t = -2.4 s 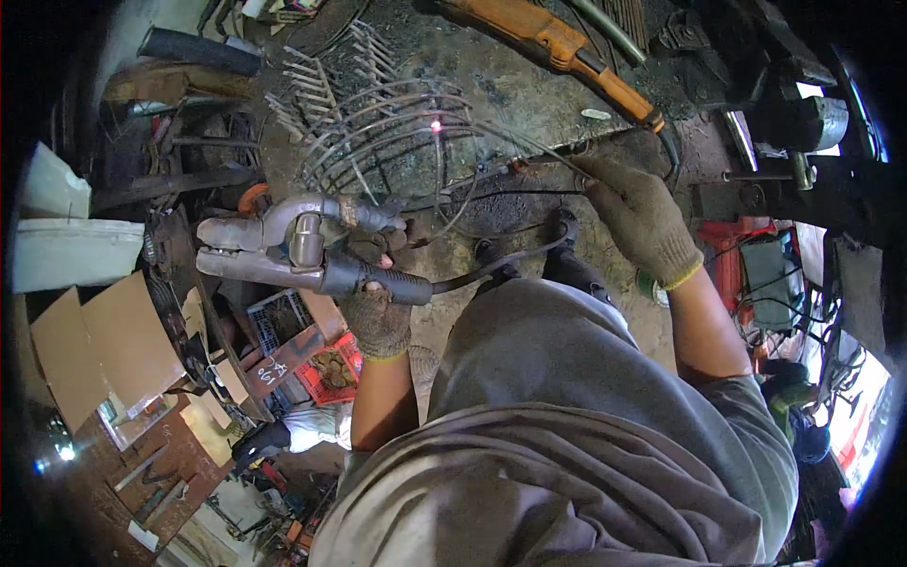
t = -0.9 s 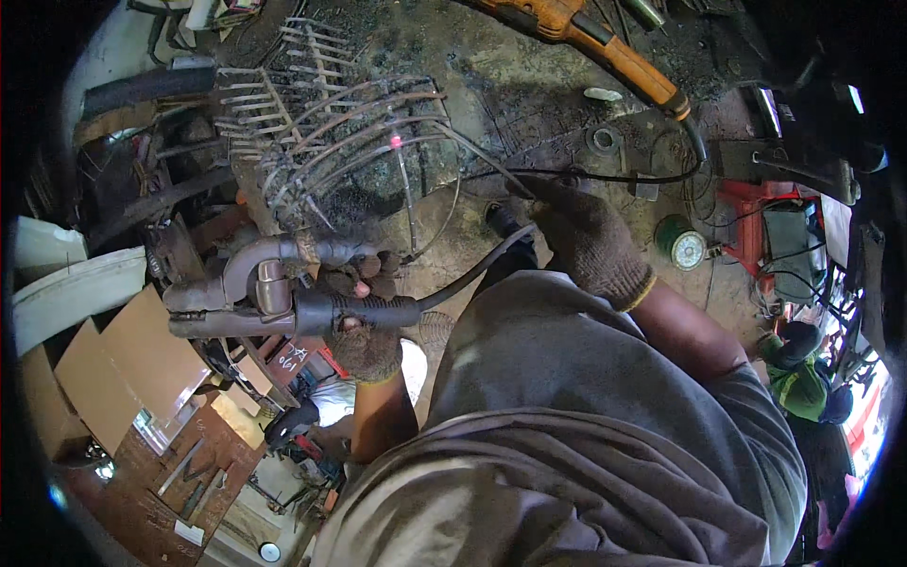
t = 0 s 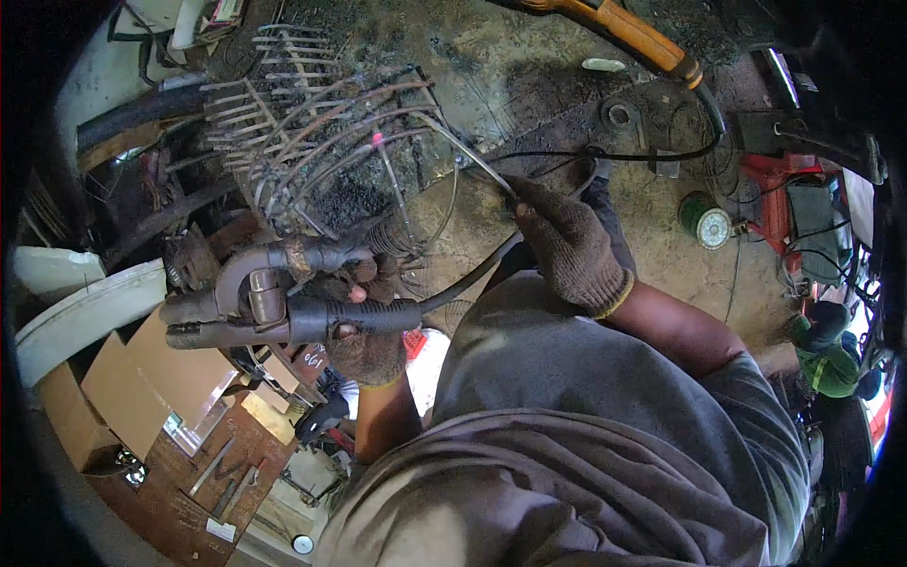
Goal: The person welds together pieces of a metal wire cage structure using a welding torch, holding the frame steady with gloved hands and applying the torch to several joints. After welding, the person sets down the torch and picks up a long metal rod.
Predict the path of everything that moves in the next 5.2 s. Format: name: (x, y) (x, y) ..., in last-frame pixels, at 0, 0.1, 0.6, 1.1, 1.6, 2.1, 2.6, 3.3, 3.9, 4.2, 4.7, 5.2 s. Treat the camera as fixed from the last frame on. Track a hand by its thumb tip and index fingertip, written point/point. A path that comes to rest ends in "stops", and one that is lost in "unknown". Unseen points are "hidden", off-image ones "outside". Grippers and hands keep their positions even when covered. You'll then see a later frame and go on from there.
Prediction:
welding electrode holder: (276, 303) (277, 305) (273, 305) (274, 308) (275, 305) (275, 308) (273, 308) (270, 302) (268, 307) (264, 314) (272, 310) (322, 323)
short metal rod: (465, 150) (464, 153) (492, 143) (507, 163) (477, 159) (468, 160) (457, 161) (468, 155) (599, 125) (612, 147) (578, 179) (355, 245)
left hand: (340, 343)/(326, 286) (346, 342)/(325, 284) (342, 332)/(335, 285) (336, 330)/(336, 287) (344, 332)/(347, 291) (334, 331)/(341, 296) (337, 339)/(339, 299) (342, 338)/(334, 284) (337, 333)/(330, 289) (317, 341)/(314, 298) (319, 324)/(315, 297) (385, 357)/(377, 322)
right hand: (517, 220)/(507, 185) (516, 219)/(507, 185) (558, 207)/(539, 183) (589, 207)/(567, 187) (555, 211)/(532, 182) (519, 215)/(502, 183) (505, 217)/(490, 185) (527, 206)/(505, 183) (620, 196)/(606, 177) (623, 223)/(616, 201) (552, 265)/(547, 251) (403, 332)/(396, 311)

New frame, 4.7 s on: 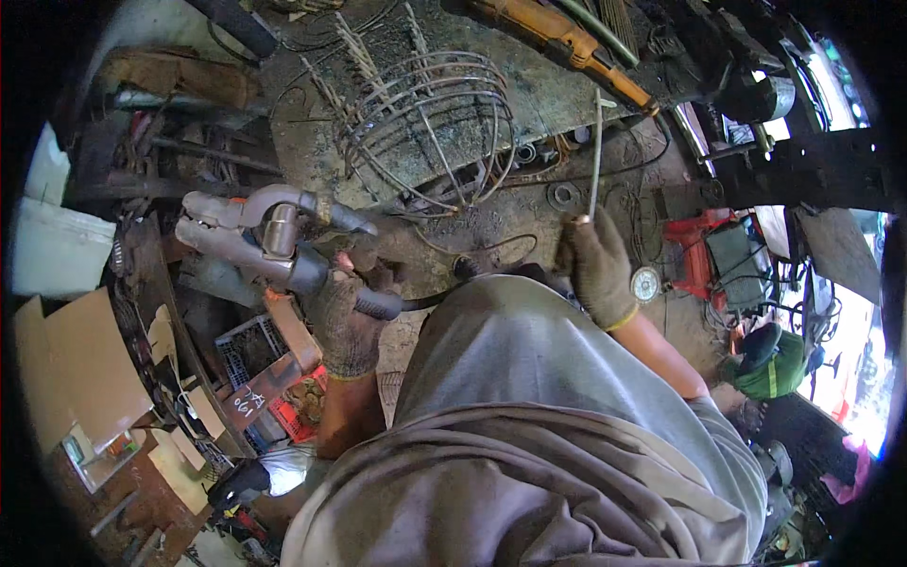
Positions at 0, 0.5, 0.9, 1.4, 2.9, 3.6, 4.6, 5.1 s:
welding electrode holder: (281, 247) (365, 245) (312, 319) (272, 262) (332, 177) (313, 167) (664, 313) (639, 359)
short metal rod: (597, 153) (470, 141) (393, 238) (449, 155) (395, 140) hidden hidden hidden
left hand: (336, 271)/(331, 249) (429, 292)/(415, 266) (384, 312)/(371, 293) (305, 281)/(310, 273) (323, 193)/(352, 172) (315, 196)/(331, 177) (634, 353)/(643, 318) (774, 73)/(754, 56)
right hand: (578, 216)/(567, 215) (480, 235)/(459, 234) (447, 327)/(422, 304) (489, 228)/(488, 207) (450, 200)/(451, 164) (534, 110)/(548, 96) (639, 306)/(654, 281) (637, 344)/(630, 347)

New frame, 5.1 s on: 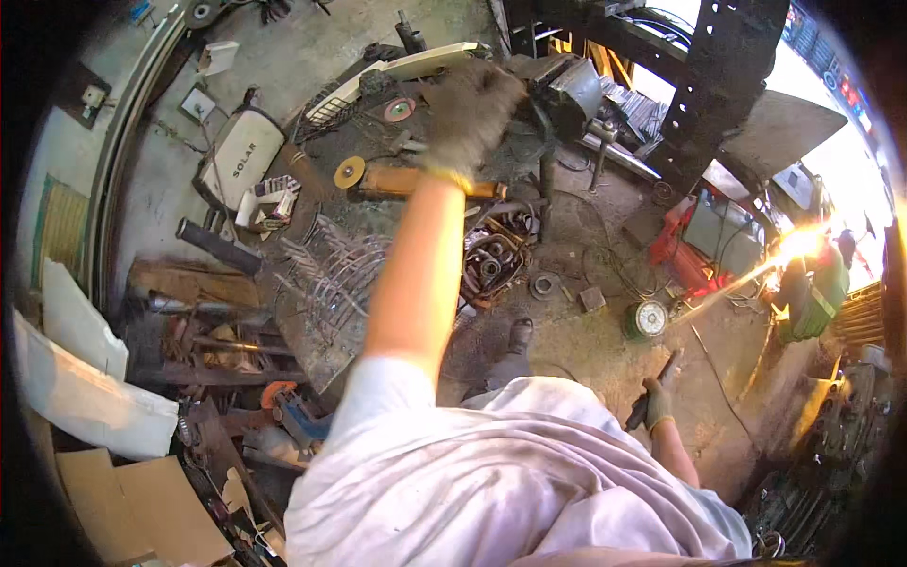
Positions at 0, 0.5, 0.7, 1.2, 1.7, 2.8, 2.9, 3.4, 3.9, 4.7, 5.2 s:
welding electrode holder: (656, 388) (663, 406) (651, 390) (642, 346) (663, 367) (516, 403) (502, 412) (467, 430) stops
long welding electrode: hidden hidden hidden hidden (553, 276) (382, 402) (368, 410) (342, 430) (335, 430) (342, 434) (343, 441)
left hand: (519, 89)/(509, 89) (486, 53)/(487, 46) (497, 54)/(494, 52) outside (573, 169)/(576, 179) (427, 400)/(434, 376) (415, 409)/(420, 386) (389, 435)/(391, 408) (380, 430)/(385, 410) (389, 437)/(391, 412) (394, 443)/(394, 417)
right hand: (646, 377)/(644, 383) (645, 398)/(648, 406) (636, 384)/(637, 394) (635, 350)/(646, 356) (645, 368)/(676, 353) (492, 451)/(505, 389) (480, 457)/(490, 400) (452, 473)/(463, 424) (449, 473)/(463, 413) stops

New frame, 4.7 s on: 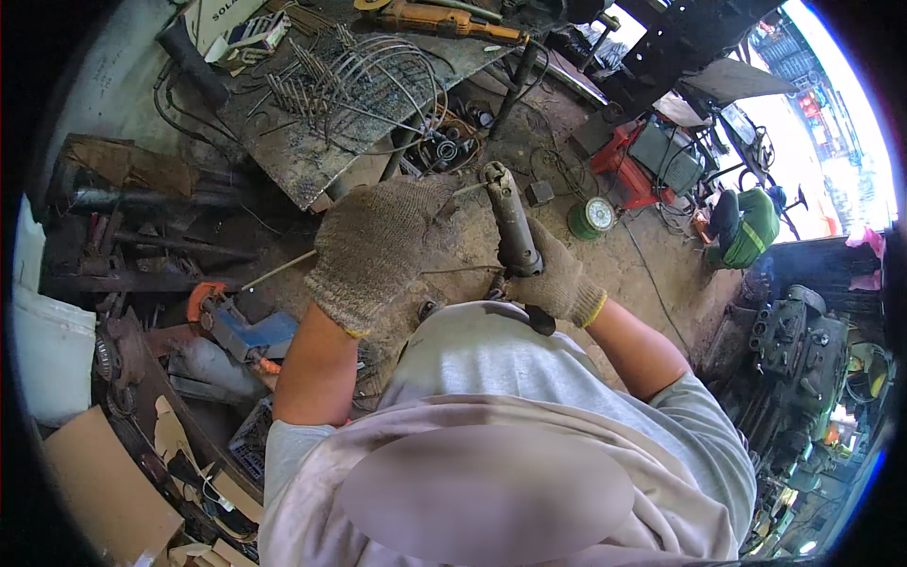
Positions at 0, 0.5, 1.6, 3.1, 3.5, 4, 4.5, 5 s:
welding electrode holder: (514, 234) (513, 236) (525, 209) (538, 223) (536, 221) (533, 221) (533, 211) (528, 201)
long welding electrode: (368, 230) (373, 236) (384, 219) (392, 204) (389, 207) (387, 207) (394, 195) (406, 179)
left hand: (454, 211)/(449, 186) (465, 213)/(456, 188) (399, 219)/(391, 206) (372, 222)/(368, 197) (378, 227)/(374, 199) (384, 218)/(377, 197) (375, 206)/(365, 185) (396, 191)/(391, 183)
right hand: (500, 292)/(507, 225) (502, 294)/(505, 221) (511, 264)/(530, 178) (519, 282)/(522, 207) (517, 280)/(519, 212) (517, 277)/(520, 200) (515, 267)/(525, 180) (504, 252)/(509, 190)

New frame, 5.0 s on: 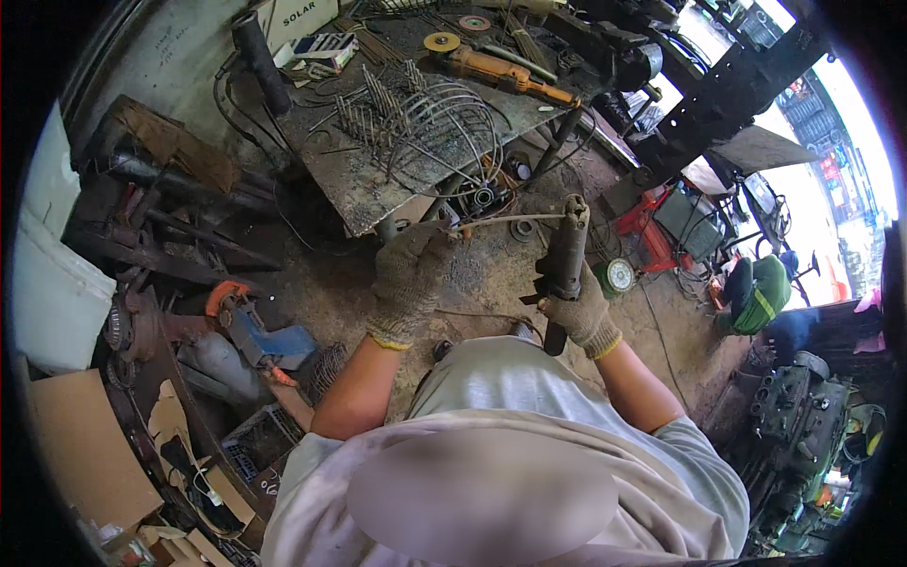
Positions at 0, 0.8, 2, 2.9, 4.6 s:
welding electrode holder: (565, 262) (555, 215) (304, 238) (240, 268) (382, 183)
short metal rod: hidden hidden hidden (540, 105) (429, 123)
long welding electrode: (461, 227) (451, 123) (269, 153) (262, 122) (429, 87)
left hand: (454, 238)/(448, 229) (515, 311)/(493, 257) (354, 269)/(317, 264) (294, 256)/(296, 252) (413, 211)/(400, 181)
right hand: (538, 305)/(548, 249) (510, 259)/(557, 190) (491, 117)/(494, 107) (561, 125)/(565, 123) (468, 129)/(472, 125)

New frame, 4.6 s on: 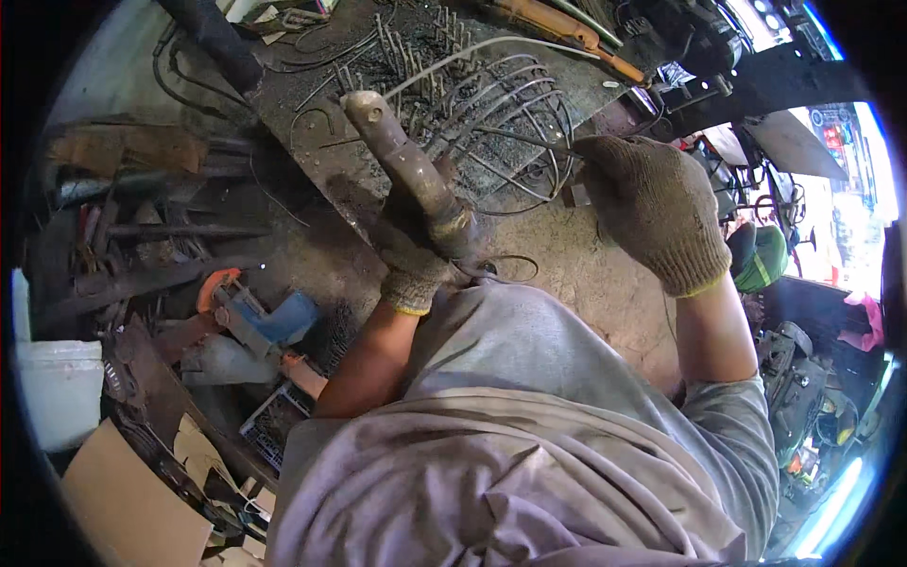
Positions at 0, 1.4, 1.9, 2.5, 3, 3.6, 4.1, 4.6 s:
welding electrode holder: (415, 177) (414, 200) (427, 197) (428, 204) (431, 197) (403, 214) (274, 354) (243, 298)
short metal rod: (524, 139) (526, 142) (518, 152) (513, 155) (513, 157) (512, 156) (511, 153) (521, 156)
long welding electrode: (482, 44) (443, 56) (464, 58) (464, 63) (465, 63) (445, 62) (309, 114) (331, 114)
left hand: (459, 217)/(440, 176) (391, 219)/(412, 203) (411, 223)/(439, 189) (457, 226)/(452, 205) (426, 225)/(429, 203) (450, 233)/(434, 211) (320, 340)/(323, 311) (268, 301)/(279, 279)
right hand: (592, 171)/(590, 158) (590, 181)/(583, 157) (587, 204)/(569, 163) (581, 214)/(565, 171) (571, 218)/(558, 176) (570, 213)/(558, 177) (565, 213)/(554, 176) (582, 207)/(575, 179)

